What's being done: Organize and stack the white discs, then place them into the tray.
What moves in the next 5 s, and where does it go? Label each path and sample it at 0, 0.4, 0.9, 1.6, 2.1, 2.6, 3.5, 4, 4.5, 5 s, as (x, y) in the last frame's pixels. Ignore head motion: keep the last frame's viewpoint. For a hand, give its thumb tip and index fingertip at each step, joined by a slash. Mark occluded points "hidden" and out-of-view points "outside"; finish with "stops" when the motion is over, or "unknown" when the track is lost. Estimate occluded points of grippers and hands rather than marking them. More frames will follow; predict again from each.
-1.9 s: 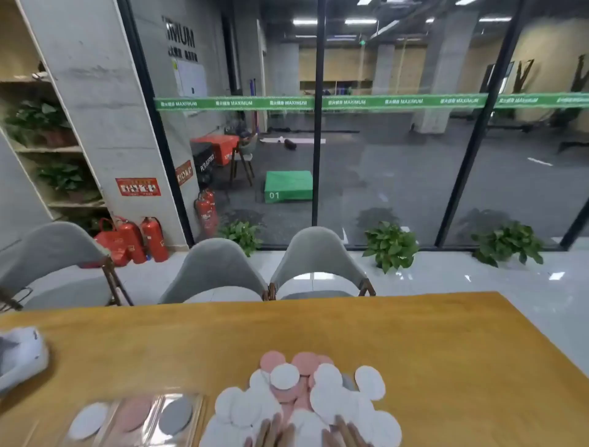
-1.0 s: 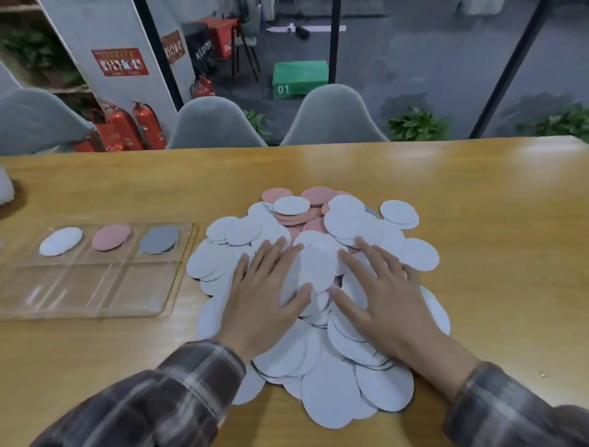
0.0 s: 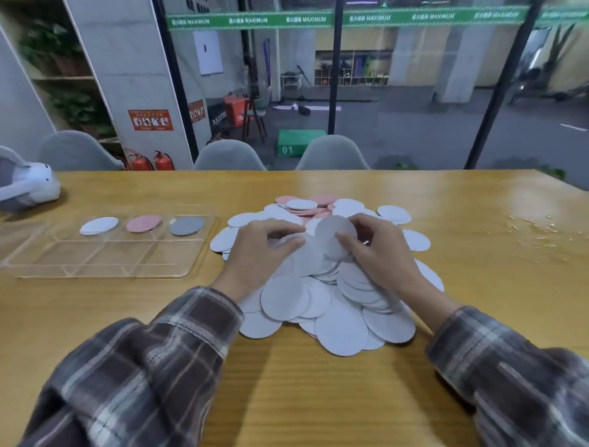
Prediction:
stack of white discs: (335, 236) (333, 234) (324, 239) (321, 242) (317, 247) (307, 255) (300, 262) stops
white disc: (293, 241) (315, 241) hidden hidden hidden hidden hidden hidden hidden hidden
white disc: hidden hidden hidden (283, 270) (296, 250) hidden hidden hidden hidden hidden
white disc: (285, 298) (285, 298) (285, 298) (285, 298) (285, 298) (277, 313) hidden hidden hidden hidden
left hand: (301, 238)/(304, 230) (300, 236)/(299, 232) (305, 234)/(299, 223) (292, 271)/(286, 249) (287, 242)/(279, 238) (292, 290)/(282, 282) (287, 256)/(272, 256) (267, 287)/(257, 273) (261, 283)/(261, 277) (284, 254)/(271, 255)
right hand: (339, 232)/(341, 234) (349, 225)/(343, 232) (332, 234)/(330, 238) (331, 233)/(327, 239) (326, 233)/(310, 238) (316, 244)/(311, 248) (308, 253)/(304, 258) (308, 255)/(306, 263) (307, 254)/(302, 262) (300, 257)/(292, 256)

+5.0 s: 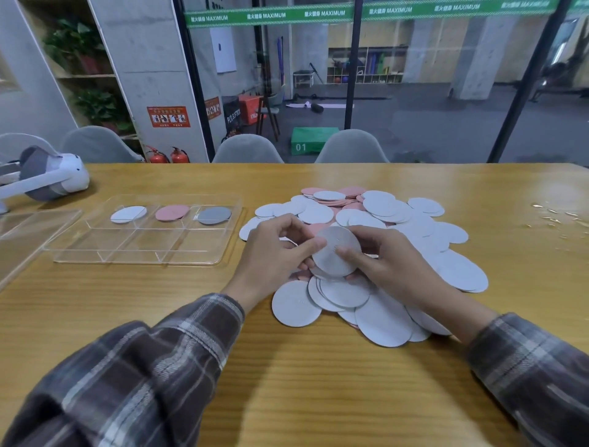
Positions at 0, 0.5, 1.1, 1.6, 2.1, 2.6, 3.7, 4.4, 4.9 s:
stack of white discs: (336, 251) (358, 238) (342, 251) (364, 244) (360, 249) (349, 256) (344, 257) (356, 248) (345, 261)
white disc: hidden (329, 264) (342, 251) hidden hidden hidden hidden hidden hidden
white disc: (345, 288) (345, 288) (345, 288) (344, 289) (340, 258) hidden hidden hidden hidden
white disc: hidden hidden hidden hidden (342, 289) (342, 289) (344, 262) hidden hidden
white disc: hidden hidden hidden hidden hidden hidden (331, 293) (332, 293) (344, 263)
left hand: (322, 242)/(308, 243) (330, 273)/(321, 248) (333, 249)/(327, 232) (342, 294)/(337, 269) (327, 254)/(324, 241) (333, 252)/(323, 245) (334, 255)/(318, 247) (330, 295)/(326, 272) (332, 256)/(321, 251)
right hand: (339, 244)/(330, 243) (363, 230)/(355, 225) (351, 244)/(335, 229) (374, 236)/(362, 221) (369, 240)/(350, 226) (349, 253)/(339, 229) (347, 250)/(333, 232) (362, 242)/(351, 221) (340, 262)/(332, 236)

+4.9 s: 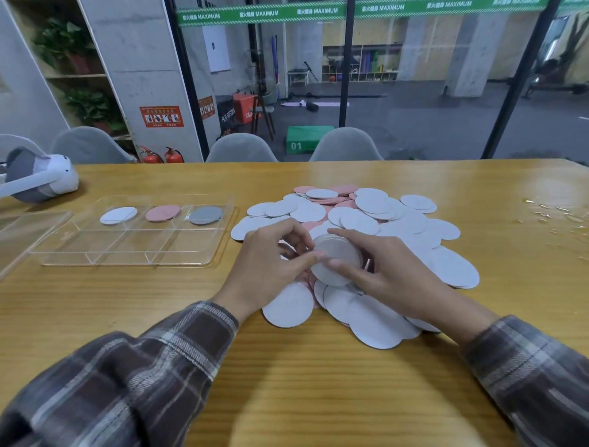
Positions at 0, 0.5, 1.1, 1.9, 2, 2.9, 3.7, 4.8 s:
stack of white discs: (336, 259) (336, 257) (334, 257) (347, 247) (348, 244) (341, 248) (337, 249) (321, 251)
white disc: (288, 305) (285, 306) (326, 265) hidden hidden hidden hidden hidden
white disc: hidden hidden hidden (303, 247) (304, 247) (329, 256) hidden hidden
white disc: hidden hidden hidden hidden hidden hidden (279, 256) (319, 255)
left hand: (323, 255)/(311, 249) (302, 307)/(307, 282) (311, 262)/(303, 254) (303, 254)/(297, 240) (304, 254)/(296, 247) (308, 250)/(303, 249) (286, 262)/(280, 246) (300, 255)/(292, 255)
right hand: (331, 260)/(322, 234) (337, 254)/(326, 228) (347, 241)/(328, 241) (346, 247)/(342, 219) (348, 243)/(345, 217) (354, 235)/(338, 218) (337, 249)/(331, 221) (313, 255)/(317, 214)

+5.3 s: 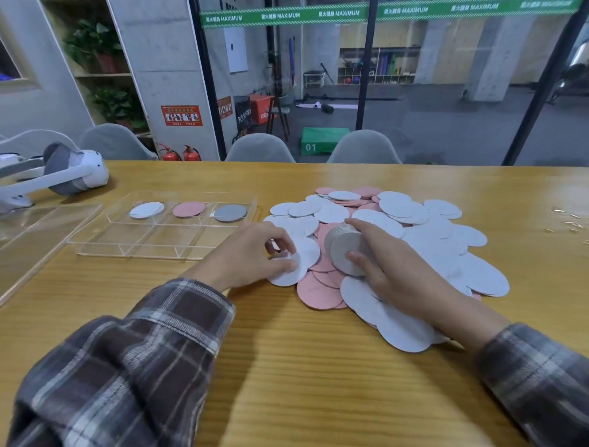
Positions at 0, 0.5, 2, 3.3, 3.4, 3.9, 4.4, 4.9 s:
stack of white discs: (350, 250) (352, 249) (353, 248) (392, 234) (400, 234) (405, 240) (390, 245) (400, 243)
white disc: (286, 267) (305, 261) hidden hidden hidden hidden hidden hidden
white disc: hidden hidden hidden (392, 280) (393, 279) (397, 268) (385, 256) hidden
left hand: (296, 265)/(292, 255) (297, 249)/(293, 247) (301, 251)/(301, 236) (389, 297)/(375, 266) (398, 304)/(384, 267) (383, 271)/(385, 267) (371, 245)/(370, 240) (403, 316)/(391, 290)
right hand: (352, 252)/(347, 218) (355, 246)/(351, 217) (357, 246)/(356, 214) (395, 236)/(394, 202) (404, 235)/(404, 202) (412, 240)/(406, 207) (407, 239)/(390, 213) (403, 244)/(402, 206)

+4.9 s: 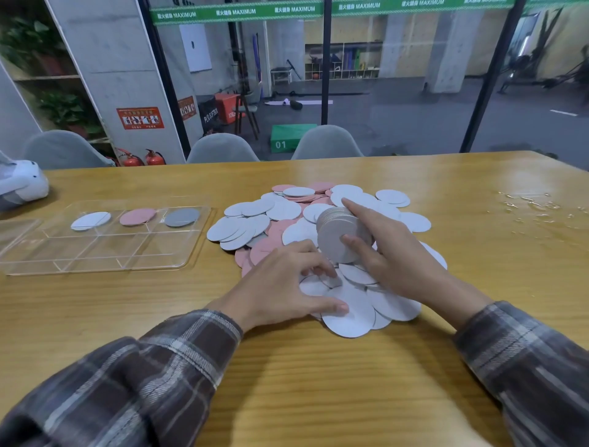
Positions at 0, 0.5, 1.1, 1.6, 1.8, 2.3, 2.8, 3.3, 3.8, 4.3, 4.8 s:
stack of white discs: (343, 235) (341, 237) (332, 246) (339, 240) (339, 239) (326, 246) (333, 245) (337, 241) (332, 245) (352, 227) (348, 229)
white disc: (348, 312) (327, 288) (332, 252) hidden hidden hidden hidden hidden hidden hidden hidden
white disc: hidden hidden (321, 295) (314, 293) (306, 294) (323, 258) hidden hidden hidden hidden hidden
white disc: hidden hidden hidden hidden hidden (310, 289) (311, 290) (306, 270) hidden hidden hidden
left hand: (345, 306)/(335, 281) (323, 279)/(323, 264) (323, 249)/(307, 250) (314, 294)/(311, 270) (303, 281)/(304, 270) (315, 248)/(306, 240) (313, 291)/(301, 271) (300, 257)/(298, 248) (319, 245)/(302, 235) (309, 258)/(304, 229) (302, 232)/(301, 233)
right hand: (346, 235)/(343, 199) (349, 233)/(341, 202) (336, 249)/(330, 210) (343, 240)/(340, 201) (343, 238)/(337, 200) (330, 246)/(325, 213) (333, 248)/(331, 205) (339, 242)/(333, 203) (332, 255)/(328, 210) (352, 234)/(356, 191) (351, 234)/(349, 192)

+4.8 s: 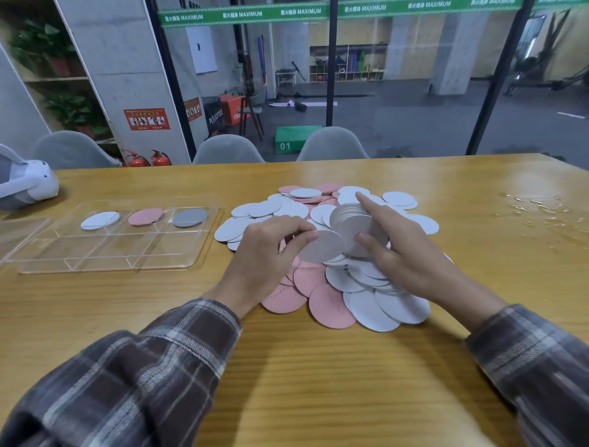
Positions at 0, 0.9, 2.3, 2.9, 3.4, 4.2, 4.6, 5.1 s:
stack of white discs: (357, 230) (365, 227) (371, 240) (386, 231) (380, 232) (378, 234) (387, 231) (391, 230)
white disc: hidden hidden hidden (372, 271) (365, 254) hidden hidden hidden
left hand: (311, 233)/(310, 235) (349, 264)/(336, 254) (361, 246)/(349, 234) (377, 291)/(367, 267) (352, 245)/(352, 244) (362, 247)/(350, 247) (378, 282)/(371, 267) (373, 280)/(373, 259)
right hand: (360, 236)/(358, 193) (365, 233)/(368, 193) (373, 239)/(371, 203) (387, 235)/(390, 196) (386, 233)/(382, 200) (384, 238)/(382, 196) (395, 236)/(391, 194) (396, 233)/(392, 194)

